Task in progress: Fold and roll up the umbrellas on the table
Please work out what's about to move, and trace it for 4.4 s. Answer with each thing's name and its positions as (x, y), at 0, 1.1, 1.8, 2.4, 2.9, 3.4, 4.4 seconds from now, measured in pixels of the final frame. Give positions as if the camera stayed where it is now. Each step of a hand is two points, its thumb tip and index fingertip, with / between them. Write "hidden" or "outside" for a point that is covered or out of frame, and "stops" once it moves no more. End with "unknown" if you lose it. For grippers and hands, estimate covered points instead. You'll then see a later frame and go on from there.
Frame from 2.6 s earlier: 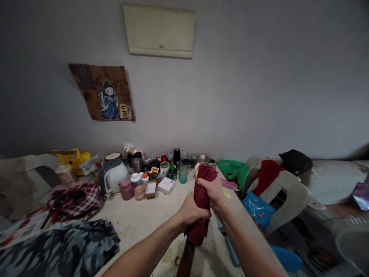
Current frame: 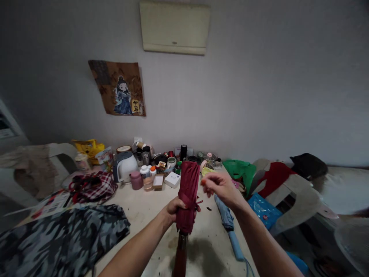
maroon folding umbrella: (186, 213) (198, 214) (205, 216) (206, 220) (190, 216) (194, 219) (186, 210)
left hand: (188, 206)/(197, 201) (205, 210)/(212, 219) (206, 209)/(213, 215) (209, 208)/(224, 221) (188, 211)/(202, 213) (188, 236)/(204, 227) (191, 221)/(192, 214)

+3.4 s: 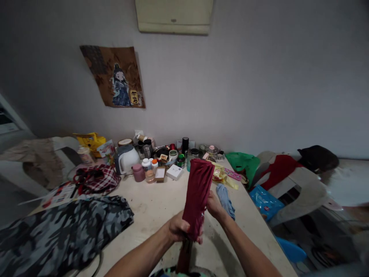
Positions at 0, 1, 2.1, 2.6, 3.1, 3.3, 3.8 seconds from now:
maroon folding umbrella: (194, 212) (186, 203) (185, 201) (185, 202) (188, 204) (189, 204) (214, 205)
left hand: (187, 230)/(204, 221) (190, 215)/(192, 207) (190, 212)/(190, 206) (192, 215)/(191, 208) (196, 223)/(197, 213) (199, 216)/(196, 210) (201, 227)/(201, 206)
right hand: (197, 197)/(197, 200) (200, 201)/(201, 207) (197, 198)/(199, 208) (197, 199)/(198, 207) (199, 207)/(196, 210) (200, 203)/(196, 207) (210, 203)/(209, 202)

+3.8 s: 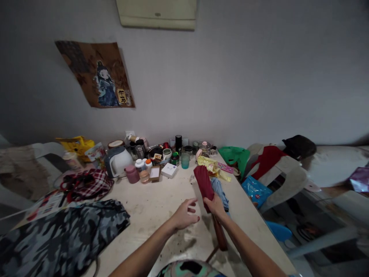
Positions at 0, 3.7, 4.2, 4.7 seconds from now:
maroon folding umbrella: (209, 199) (242, 237) stops
gray camouflage umbrella: (66, 236) (276, 144) outside hidden
right hand: (205, 197)/(205, 196) (235, 184)/(226, 190) outside unknown

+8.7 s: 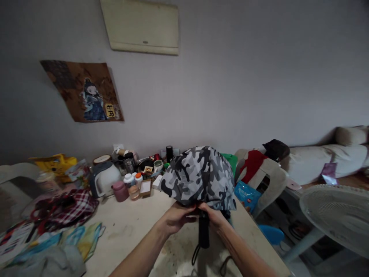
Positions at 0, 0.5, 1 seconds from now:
gray camouflage umbrella: (199, 182) (193, 192) (189, 189)
left hand: (196, 207)/(196, 205) (195, 227)/(192, 223) (186, 215)/(180, 217)

